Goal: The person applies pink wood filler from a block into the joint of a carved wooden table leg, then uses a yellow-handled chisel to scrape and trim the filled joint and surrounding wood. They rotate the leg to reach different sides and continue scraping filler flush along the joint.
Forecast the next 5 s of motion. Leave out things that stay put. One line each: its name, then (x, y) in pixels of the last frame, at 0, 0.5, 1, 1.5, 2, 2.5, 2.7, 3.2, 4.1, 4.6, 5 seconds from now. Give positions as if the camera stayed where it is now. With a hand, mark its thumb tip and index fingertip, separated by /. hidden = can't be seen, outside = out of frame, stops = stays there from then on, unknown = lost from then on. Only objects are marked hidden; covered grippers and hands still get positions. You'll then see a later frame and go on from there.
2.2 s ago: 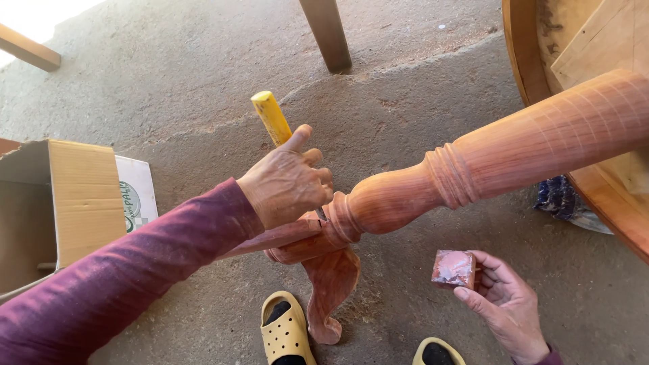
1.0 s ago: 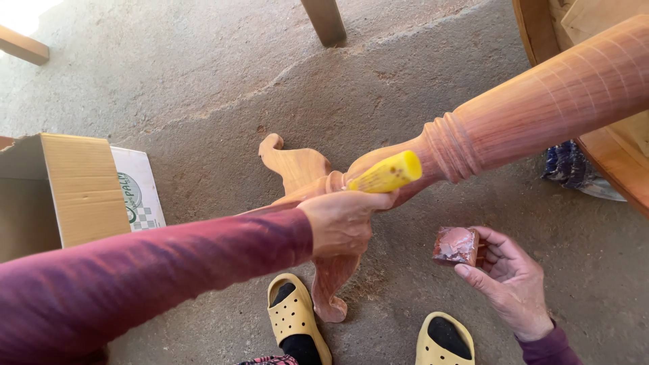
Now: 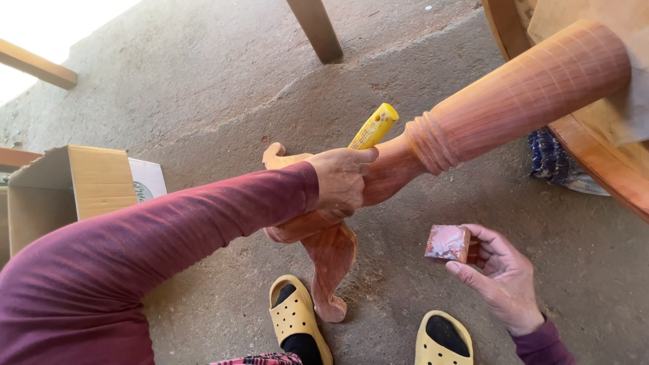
yellow-handled chisel: (357, 147) (342, 138) (230, 165) (314, 239) (329, 250) (323, 254) (317, 255) (294, 257) (246, 211) (247, 210) (252, 194)
small block with pink filler: (447, 243) (442, 241) (435, 241) (421, 246) (419, 248) (411, 250) (404, 252) (406, 249) (405, 256) stops
left hand: (326, 197)/(326, 192) (270, 170)/(315, 191) (291, 204)/(276, 196) (355, 266)/(369, 230) (367, 263)/(374, 227) (361, 270)/(371, 233) (352, 272)/(363, 236) (319, 287)/(340, 247) (279, 223)/(275, 211) (280, 227)/(275, 217) (286, 214)/(278, 213)
right hand: (454, 267)/(463, 228) (448, 263)/(457, 224) (442, 264)/(451, 223) (428, 272)/(437, 227) (420, 276)/(432, 228) (410, 276)/(424, 231) (405, 278)/(417, 235) (405, 274)/(419, 234) (408, 280)/(417, 241) stops

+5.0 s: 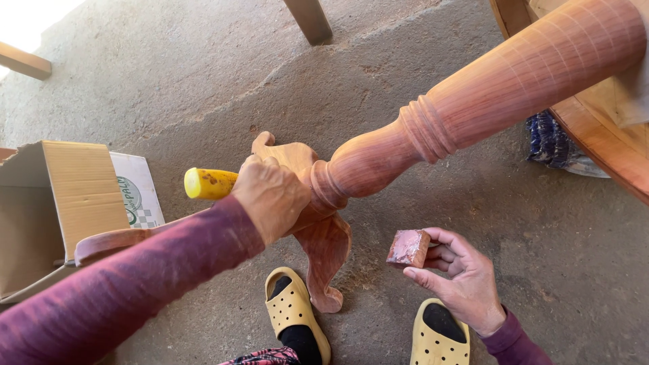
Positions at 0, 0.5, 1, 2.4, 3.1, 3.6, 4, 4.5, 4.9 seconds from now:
yellow-handled chisel: (245, 187) (256, 159) (242, 167) (277, 171) (233, 179) (211, 248) (144, 264) (145, 297) (257, 287)
small block with pink filler: (409, 248) (409, 250) (410, 250) (409, 250) (401, 257) (419, 251) (438, 195) (396, 253) (413, 261)
left hand: (282, 207)/(273, 206) (291, 200)/(300, 180) (284, 197)/(276, 188) (289, 206)/(299, 193) (255, 178)/(270, 153) (229, 253)/(239, 217) (150, 267)/(171, 233) (141, 309)/(158, 278) (246, 310)/(247, 269)
right hand: (412, 274)/(422, 232) (412, 275)/(423, 235) (412, 273)/(422, 235) (411, 273)/(421, 236) (406, 276)/(411, 244) (427, 272)/(429, 237) (447, 225)/(453, 177) (414, 264)/(396, 233) (431, 268)/(408, 246)

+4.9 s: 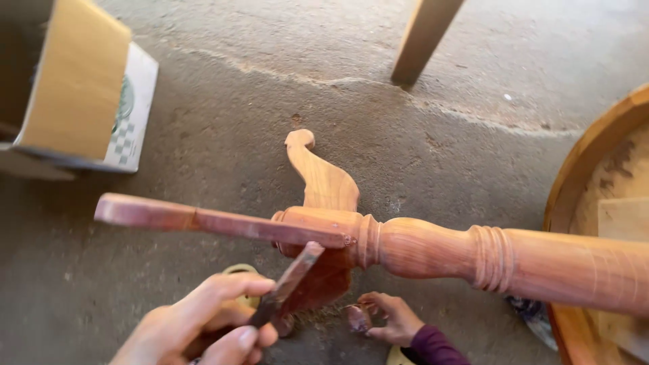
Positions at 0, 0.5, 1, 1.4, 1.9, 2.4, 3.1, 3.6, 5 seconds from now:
yellow-handled chisel: (262, 314) (352, 347) (360, 356) (388, 337) (403, 328) (436, 273) (424, 278) (420, 274) (423, 254)
left hand: (241, 336)/(257, 286) (355, 338)/(353, 310) (360, 338)/(358, 317) (390, 315)/(391, 293) (375, 322)/(396, 300) (352, 301)/(344, 284) (358, 278)/(349, 261) (359, 280)/(350, 263) (337, 296)/(331, 281)
right hand: (370, 334)/(361, 303) (355, 346)/(344, 319) (386, 330)/(371, 308) outside outside (464, 293)/(484, 267) (447, 296)/(467, 266) (440, 292)/(459, 262) (426, 258)/(457, 235)

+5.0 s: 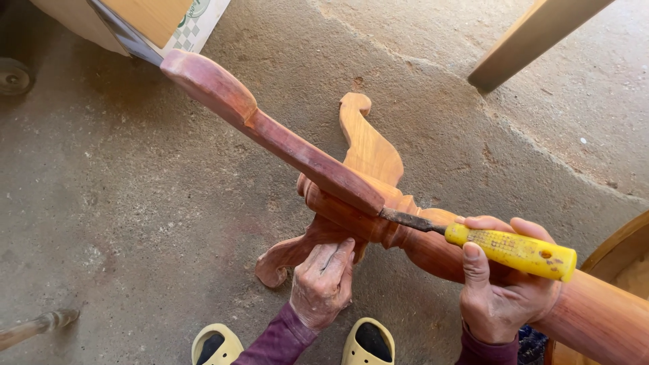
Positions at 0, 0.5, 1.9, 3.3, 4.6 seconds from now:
yellow-handled chisel: (464, 236) (461, 243) (456, 222) (410, 319) (450, 265)
left hand: (349, 257)/(350, 239) (346, 257)/(347, 236) (349, 256)/(348, 236) (368, 324)/(374, 277) (435, 322)/(460, 297)
right hand: (466, 242)/(512, 225) (461, 249)/(514, 233) (454, 229)/(502, 208) (386, 319)/(426, 302) (501, 239)/(527, 233)

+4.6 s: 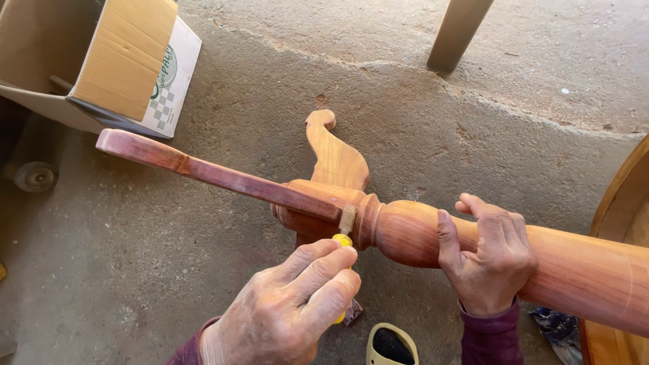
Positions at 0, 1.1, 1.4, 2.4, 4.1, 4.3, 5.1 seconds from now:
yellow-handled chisel: (341, 248) (335, 264) (339, 255) (324, 258) (326, 258) (325, 268) (332, 265)
left hand: (336, 304)/(345, 276) (324, 334)/(334, 304) (327, 322)/(342, 289) (324, 293)/(313, 279) (322, 295)/(317, 281) (323, 307)/(316, 293) (327, 304)/(324, 289)

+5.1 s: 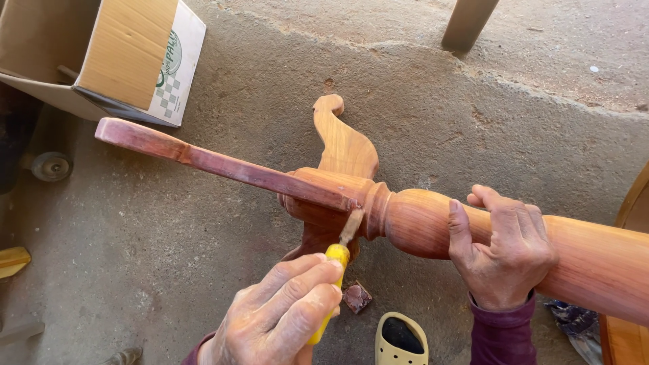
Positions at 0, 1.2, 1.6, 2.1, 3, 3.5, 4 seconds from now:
yellow-handled chisel: (336, 260) (339, 256) (333, 263) (330, 270) (256, 301) (329, 351) (329, 304)
left hand: (331, 299)/(326, 285) (336, 307)/(338, 288) (326, 315)/(324, 300) (329, 315)/(320, 303) (223, 309)/(217, 289) (319, 352)/(323, 352) (330, 323)/(321, 293)
right hand: (455, 201)/(477, 196) (455, 201)/(477, 197) (453, 202)/(476, 196) (454, 201)/(476, 196) (461, 206)/(482, 196) (456, 206)/(471, 196) (437, 203)/(457, 191)

